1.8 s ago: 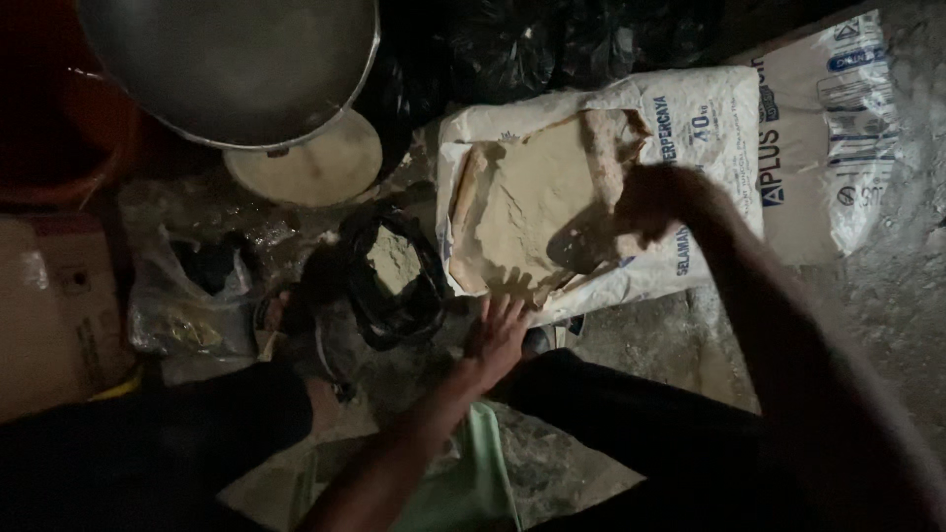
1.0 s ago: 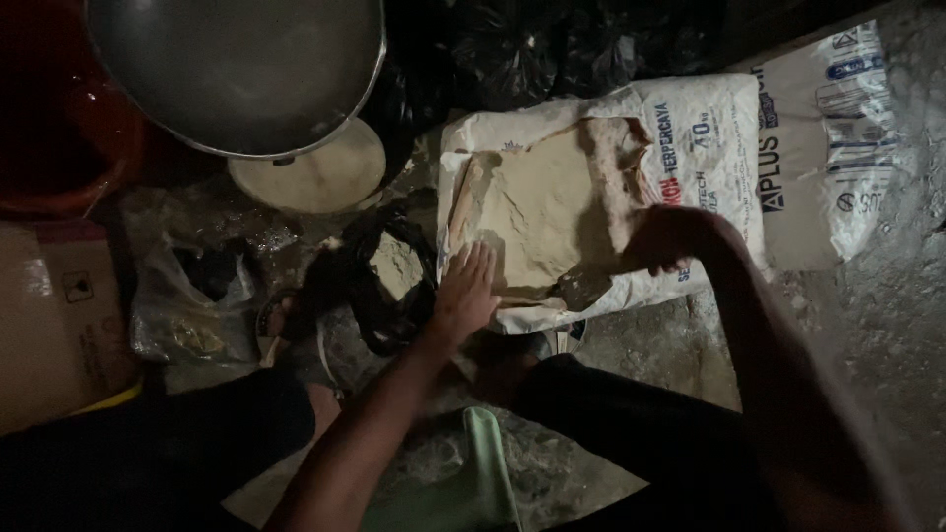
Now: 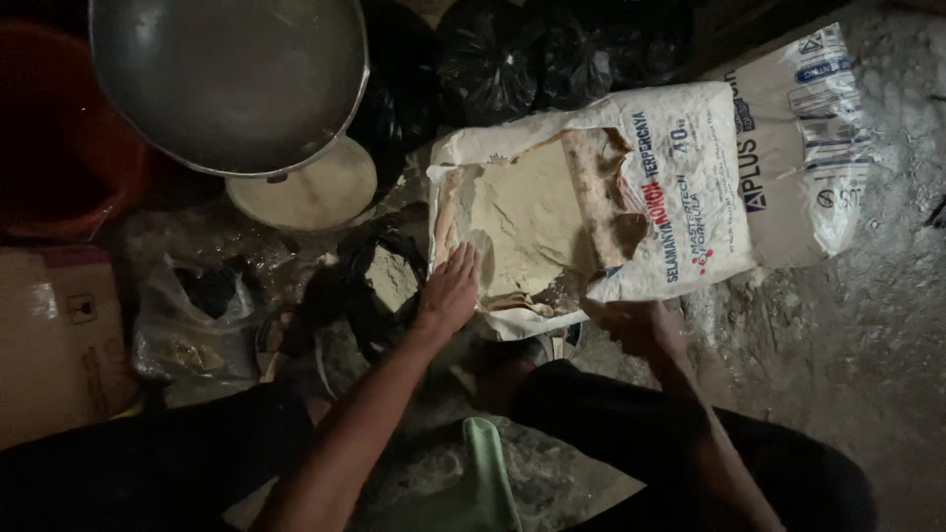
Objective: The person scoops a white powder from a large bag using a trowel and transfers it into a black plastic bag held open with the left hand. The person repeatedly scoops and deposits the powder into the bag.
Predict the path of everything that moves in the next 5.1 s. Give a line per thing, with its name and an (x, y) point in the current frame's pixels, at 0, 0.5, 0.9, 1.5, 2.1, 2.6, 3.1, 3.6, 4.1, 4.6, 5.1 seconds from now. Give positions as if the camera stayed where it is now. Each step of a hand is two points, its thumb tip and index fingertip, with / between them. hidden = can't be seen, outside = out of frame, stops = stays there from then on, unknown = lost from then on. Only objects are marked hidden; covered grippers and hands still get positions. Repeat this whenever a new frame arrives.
metal trowel with wooden handle: (571, 294) (559, 284) (544, 281) (546, 299) (515, 360) (399, 369) (377, 339) (391, 337) (376, 347) (400, 402) (546, 253)
left hand: (476, 285)/(478, 252) (482, 287)/(483, 257) (462, 279)/(470, 247) (473, 307)/(475, 268) (398, 328)/(402, 294) (335, 338)/(323, 307) (360, 336)/(320, 309) (356, 344)/(324, 311) (352, 345)/(323, 313) (329, 279)/(314, 241) (454, 284)/(457, 246)
right hand: (599, 315)/(606, 308) (587, 309)/(593, 300) (564, 323)/(578, 307) (568, 359)/(583, 344) (558, 452)/(558, 416) (450, 438)/(463, 400) (398, 388)/(415, 358) (409, 404)/(422, 366) (401, 401)/(407, 365) (466, 494)/(466, 454) (554, 326)/(573, 299)

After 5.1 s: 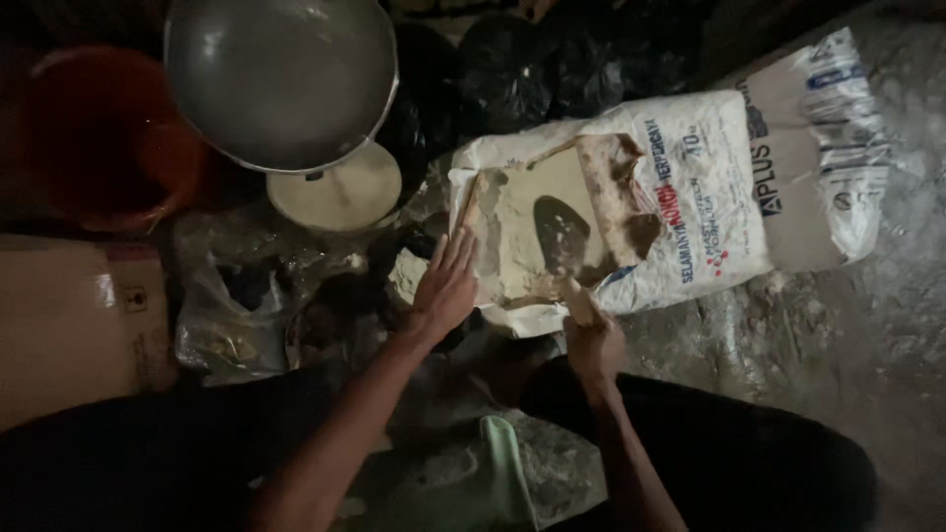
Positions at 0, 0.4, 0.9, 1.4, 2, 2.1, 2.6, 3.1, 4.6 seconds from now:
metal trowel with wooden handle: (563, 254) (520, 280) (527, 280) (541, 306) (440, 348) (426, 348) (414, 319) (421, 319) (432, 333)
left hand: (476, 281)/(479, 244) (474, 283)/(468, 242) (477, 294)/(473, 252) (480, 315)/(471, 273) (376, 333)/(367, 296) (374, 339)/(360, 299) (377, 336)/(362, 306) (381, 335)/(364, 306) (408, 373)/(397, 326)
right hand: (571, 323)/(589, 298) (522, 332)/(540, 312) (534, 338)/(546, 325) (563, 386)/(573, 356) (488, 428)/(488, 392) (472, 423)/(475, 388) (439, 372)/(456, 344) (446, 393)/(444, 348) (465, 390)/(457, 365)

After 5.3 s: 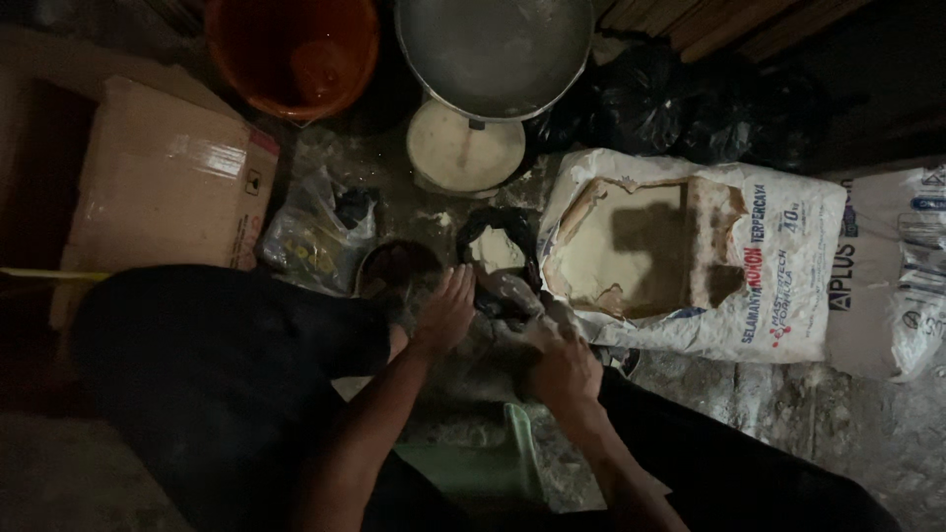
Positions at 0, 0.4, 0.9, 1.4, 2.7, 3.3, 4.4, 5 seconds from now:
metal trowel with wooden handle: (519, 299) (525, 285) (520, 302) (672, 301) (626, 259) (620, 257) (632, 276) (629, 281)
large white cement sack: (687, 257) (687, 257) (687, 257) (687, 257) (687, 257) (692, 242) (709, 251) (695, 255)
left hand: (474, 316)/(472, 281) (469, 314)/(476, 282) (459, 304)/(474, 274) (544, 332)/(565, 319) (618, 323)/(612, 313) (610, 332)/(608, 335) (614, 375)/(619, 320) (594, 358)/(600, 325)
right hand: (545, 357)/(544, 352) (530, 346)/(531, 333) (540, 407)/(539, 349) (654, 384)/(674, 355) (638, 313)/(650, 313) (629, 314)/(632, 310) (627, 334)/(637, 312) (624, 337)/(637, 312)

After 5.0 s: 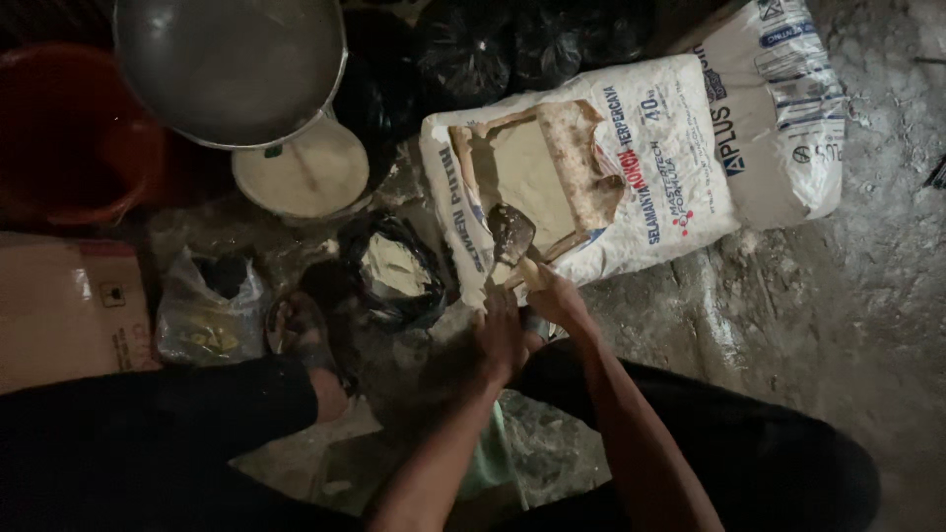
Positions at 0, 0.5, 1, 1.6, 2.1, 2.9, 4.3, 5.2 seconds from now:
metal trowel with wooden handle: (511, 238) (513, 244) (526, 229) (532, 198) (532, 201) (536, 202) (552, 233) (555, 290)
left hand: (515, 323)/(507, 290) (517, 320)/(506, 288) (523, 352)/(515, 296) (517, 284)/(502, 279) (517, 282)/(510, 263) (509, 265)/(504, 278) (475, 253)/(462, 221) (470, 273)/(456, 229)
right hand: (525, 294)/(534, 263) (527, 298)/(535, 262) (534, 281)/(546, 257) (570, 253)/(571, 222) (574, 258)/(573, 243) (575, 257)/(582, 255) (582, 227)/(605, 216) (599, 307)/(594, 311)

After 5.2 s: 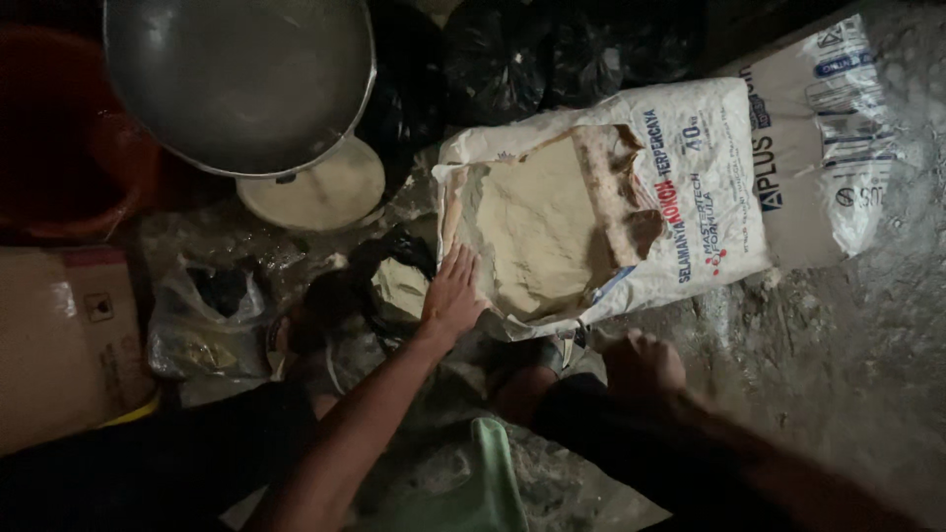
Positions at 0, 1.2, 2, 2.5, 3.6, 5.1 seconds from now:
metal trowel with wooden handle: (579, 328) (582, 256) (586, 299) (593, 310) (588, 267) (567, 291)
right hand: (626, 351)/(621, 356) (611, 253)/(625, 239) (635, 331)/(637, 328) (631, 381)/(615, 340) (617, 278)/(630, 279) (578, 354)/(579, 326)

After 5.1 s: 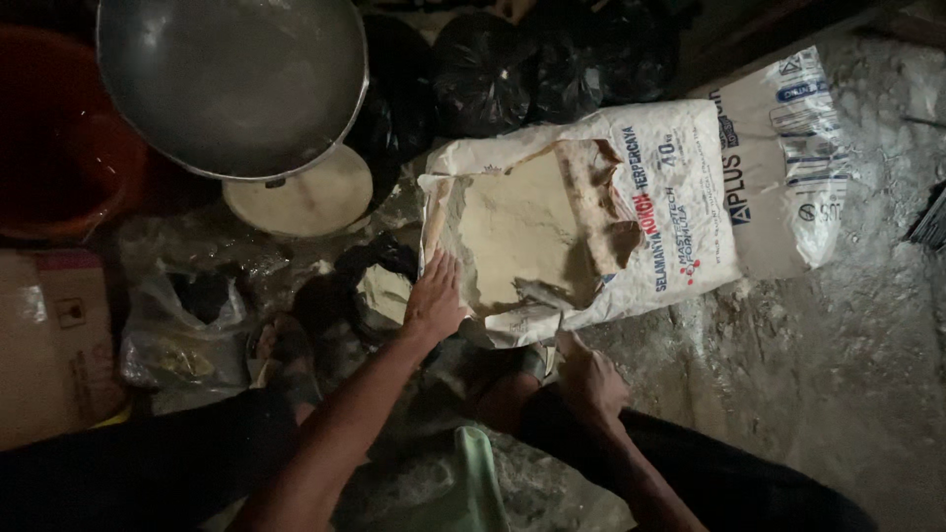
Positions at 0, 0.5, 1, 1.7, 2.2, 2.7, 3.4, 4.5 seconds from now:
metal trowel with wooden handle: (551, 300) (543, 283) (531, 258) (551, 247) (504, 259) (523, 271) (494, 350) (387, 323)
left hand: (468, 311)/(458, 263) (462, 304)/(457, 260) (466, 303)/(458, 257) (460, 289)/(450, 245) (458, 288)/(447, 243) (458, 298)/(452, 253) (396, 362)/(384, 330) (391, 374)/(383, 338)
right hand: (562, 361)/(563, 334) (560, 358)/(559, 340) (543, 311)/(544, 296) (538, 302)/(555, 293) (501, 296)/(502, 292) (524, 321)/(513, 324) (531, 420)/(511, 409) (417, 392)/(416, 366)

